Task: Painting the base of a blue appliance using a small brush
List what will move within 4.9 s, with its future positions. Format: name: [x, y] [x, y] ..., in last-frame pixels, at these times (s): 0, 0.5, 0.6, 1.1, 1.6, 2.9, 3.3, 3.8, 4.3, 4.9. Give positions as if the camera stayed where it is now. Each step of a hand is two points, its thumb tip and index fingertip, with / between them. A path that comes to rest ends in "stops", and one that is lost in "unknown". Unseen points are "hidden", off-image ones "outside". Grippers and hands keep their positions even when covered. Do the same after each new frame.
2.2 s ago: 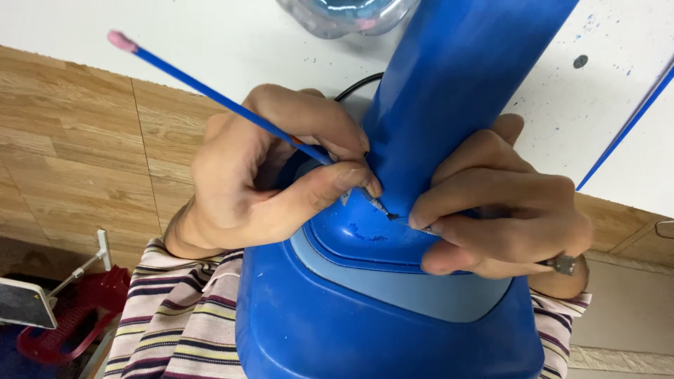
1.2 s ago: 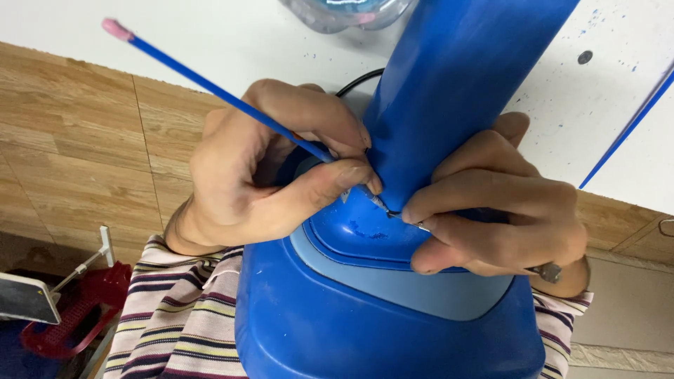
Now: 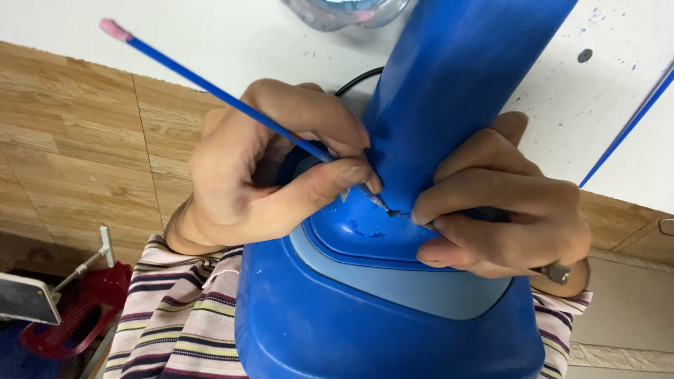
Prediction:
right hand: [415, 256]/[445, 235] [421, 272]/[442, 238] [406, 274]/[436, 237] [419, 271]/[436, 231] [409, 262]/[448, 238] [402, 278]/[433, 235] [414, 278]/[440, 238] [400, 275]/[439, 240] [402, 269]/[445, 240] [403, 275]/[435, 238]

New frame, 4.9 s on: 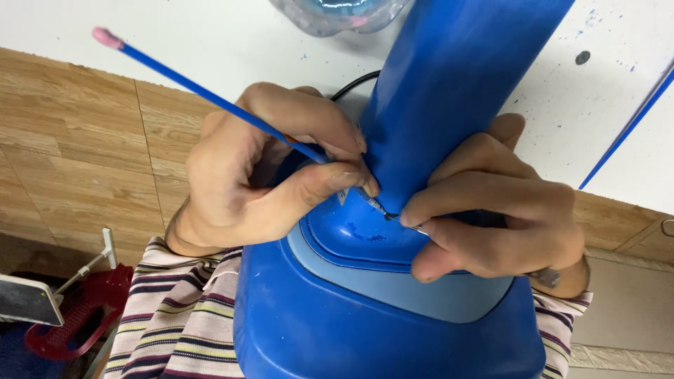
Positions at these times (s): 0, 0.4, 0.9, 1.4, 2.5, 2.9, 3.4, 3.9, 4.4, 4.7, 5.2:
left hand: [353, 175]/[338, 139] [347, 174]/[340, 138] [344, 179]/[340, 142] [332, 174]/[337, 137] [322, 171]/[337, 136] [315, 171]/[336, 140] [316, 175]/[338, 138] [316, 175]/[335, 140] [319, 170]/[339, 140] [327, 171]/[341, 135] [346, 175]/[343, 138]
right hand: [401, 277]/[432, 241] [409, 279]/[437, 238] [408, 282]/[432, 240] [405, 279]/[431, 237] [396, 273]/[434, 239] [398, 276]/[430, 238] [406, 276]/[433, 241] [415, 282]/[431, 241] [396, 277]/[431, 238] [401, 272]/[434, 239] [409, 276]/[435, 238]

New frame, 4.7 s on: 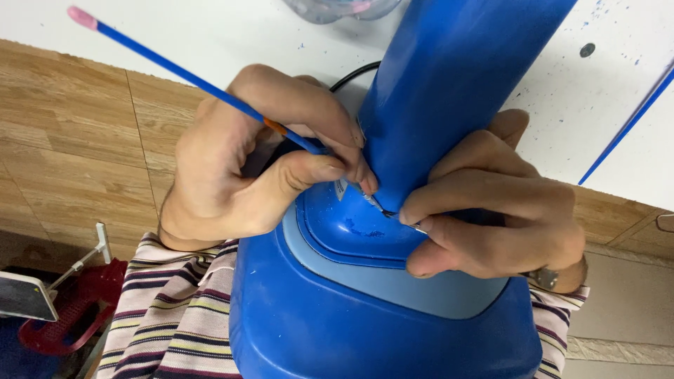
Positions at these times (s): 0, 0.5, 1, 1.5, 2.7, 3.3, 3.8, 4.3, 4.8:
blue paintbrush with pink end: [231, 101] [236, 106] [241, 104] [242, 102] [260, 100] [266, 99] [154, 135] [416, 335] outside
small metal screwdriver: [476, 249] [484, 246] [483, 247] [477, 249] [484, 249] [483, 252] [624, 172] outside outside
left hand: [327, 170]/[341, 133] [346, 174]/[343, 135] [357, 176]/[344, 133] [360, 181]/[351, 135] [373, 178]/[366, 138] [376, 178]/[364, 137] [232, 174]/[216, 120] [428, 330]/[438, 344] outside
right hand: [400, 272]/[433, 238] [408, 275]/[435, 237] [409, 285]/[427, 236] [400, 277]/[431, 236] [410, 279]/[433, 236] [407, 278]/[435, 237] outside outside [483, 353]/[506, 370]

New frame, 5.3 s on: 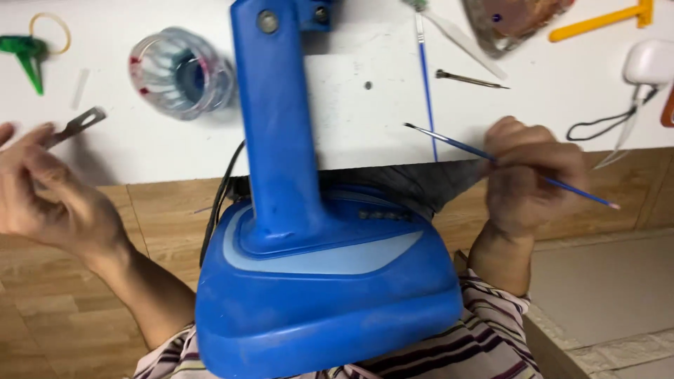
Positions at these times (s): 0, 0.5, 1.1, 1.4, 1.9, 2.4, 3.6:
blue paintbrush with pink end: [511, 165] [471, 154] [474, 122] [456, 143] [184, 89] [220, 151] [248, 156]
small clear plastic bottle: [181, 74] [181, 74] [181, 74] [181, 74] [184, 101] [190, 112] [186, 106]
left hand: [21, 155]/[49, 133] [47, 124]/[41, 111] [36, 120]/[26, 111] [24, 122]/[16, 110] [211, 138]/[141, 58] [190, 116]/[155, 80] [188, 115]/[151, 72]
right hand: [516, 154]/[514, 162] [470, 169]/[436, 147] [456, 155]/[473, 122] [481, 184]/[442, 124] [148, 94]/[178, 94] [190, 150]/[198, 139] [219, 143]/[226, 142]

